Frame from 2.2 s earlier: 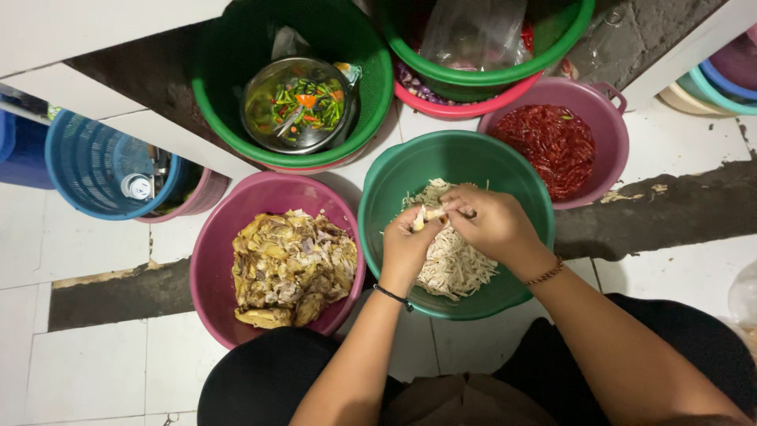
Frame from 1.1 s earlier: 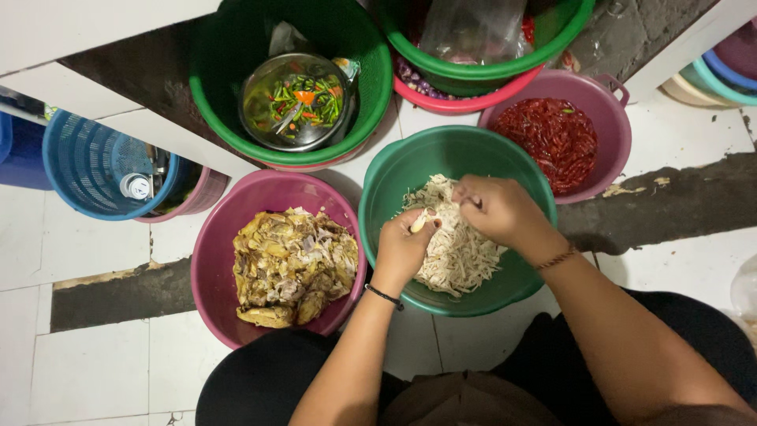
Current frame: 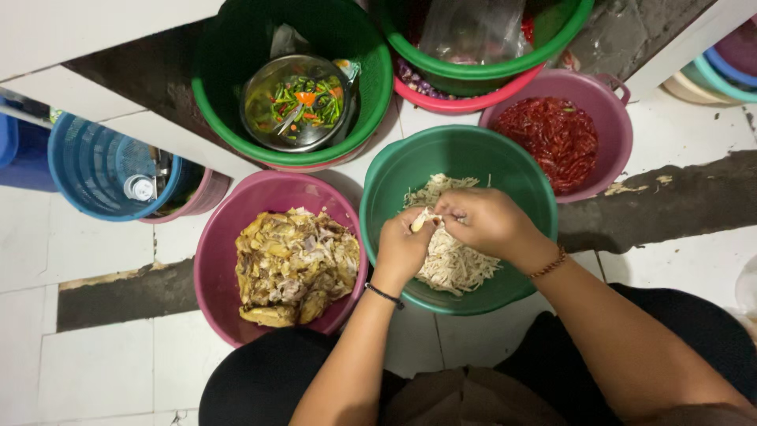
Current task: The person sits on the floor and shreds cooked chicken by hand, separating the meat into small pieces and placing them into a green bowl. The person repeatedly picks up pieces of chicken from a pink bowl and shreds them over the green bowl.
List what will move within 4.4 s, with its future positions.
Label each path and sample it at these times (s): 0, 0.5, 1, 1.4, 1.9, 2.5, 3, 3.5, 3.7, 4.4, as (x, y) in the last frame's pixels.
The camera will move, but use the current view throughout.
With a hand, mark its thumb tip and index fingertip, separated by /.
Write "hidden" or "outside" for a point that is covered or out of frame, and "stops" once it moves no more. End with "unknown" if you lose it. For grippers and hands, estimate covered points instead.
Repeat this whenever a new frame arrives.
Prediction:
right hand: (446, 220)/(441, 210) (450, 226)/(439, 204) (457, 216)/(450, 205) (451, 207)/(448, 197) (478, 193)/(472, 186) (457, 208)/(453, 198) (450, 214)/(445, 205) (457, 215)/(450, 204) (450, 212)/(448, 202) (447, 212)/(445, 202)

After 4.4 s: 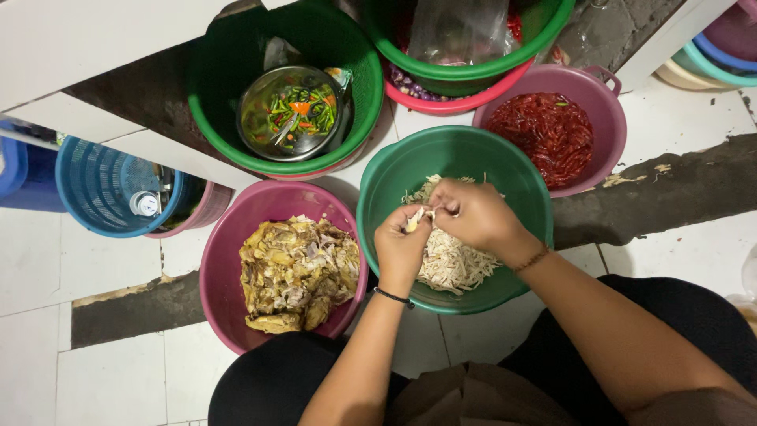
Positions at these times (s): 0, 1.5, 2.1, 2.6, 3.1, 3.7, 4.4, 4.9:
small piece of cooked chicken: (418, 218) (423, 214) (416, 205) (415, 207) (416, 209) (428, 201) stops
left hand: (427, 217)/(427, 210) (424, 216)/(427, 211) (414, 215)/(425, 198) (409, 208)/(425, 187) (409, 210)/(424, 193) (430, 215)/(431, 199) stops
right hand: (440, 216)/(439, 206) (444, 211)/(440, 199) (449, 211)/(447, 202) (432, 215)/(431, 202) (428, 220)/(431, 214) (434, 217)/(437, 201) (435, 207)/(432, 188) (450, 201)/(439, 196)

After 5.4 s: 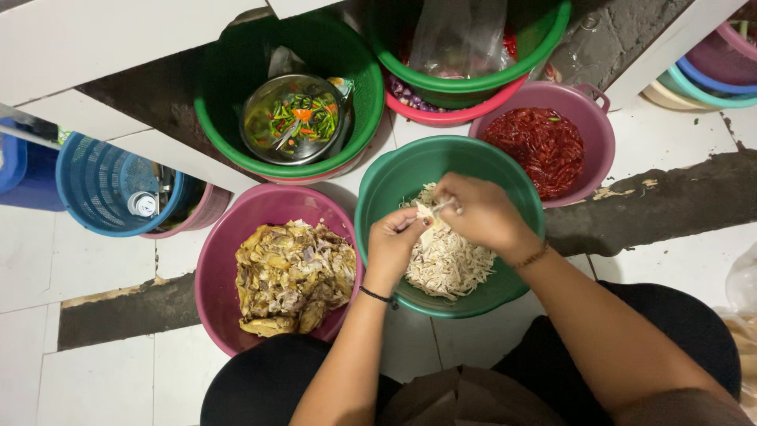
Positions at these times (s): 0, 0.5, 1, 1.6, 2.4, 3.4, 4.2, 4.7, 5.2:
small piece of cooked chicken: (425, 213) (428, 212) (418, 210) (425, 213) (414, 209) (423, 212) (424, 213) (420, 212) (409, 214)
left hand: (427, 222)/(428, 213) (430, 222)/(430, 217) (421, 219)/(421, 211) (425, 220)/(424, 211) (415, 214)/(412, 208) (422, 221)/(419, 207) (421, 220)/(420, 208) (420, 222)/(417, 203) (408, 218)/(406, 202)
right hand: (447, 209)/(445, 198) (438, 215)/(436, 202) (454, 207)/(445, 198) (434, 211)/(433, 198) (455, 193)/(450, 187) (435, 213)/(435, 205) (432, 208)/(429, 199) (430, 218)/(429, 205) (451, 206)/(446, 200)

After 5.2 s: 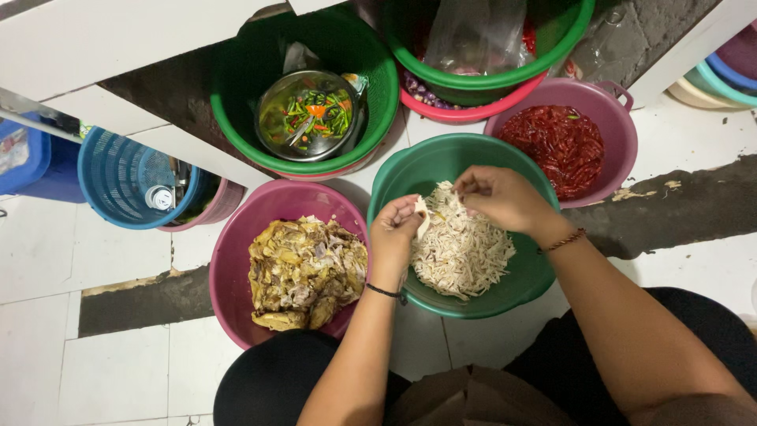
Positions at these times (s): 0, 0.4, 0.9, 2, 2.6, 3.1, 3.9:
small piece of cooked chicken: (421, 211) (434, 209) (432, 209) (438, 210) (435, 210) (430, 210) (438, 210)
left hand: (421, 215)/(418, 199) (435, 217)/(432, 205) (429, 214)/(426, 202) (432, 216)/(429, 203) (432, 216)/(426, 207) (431, 218)/(432, 205) (436, 217)/(438, 210)
right hand: (464, 203)/(459, 197) (443, 211)/(444, 199) (447, 212)/(443, 200) (449, 208)/(445, 199) (445, 212)/(443, 193) (453, 209)/(452, 190) (444, 209)/(438, 187)

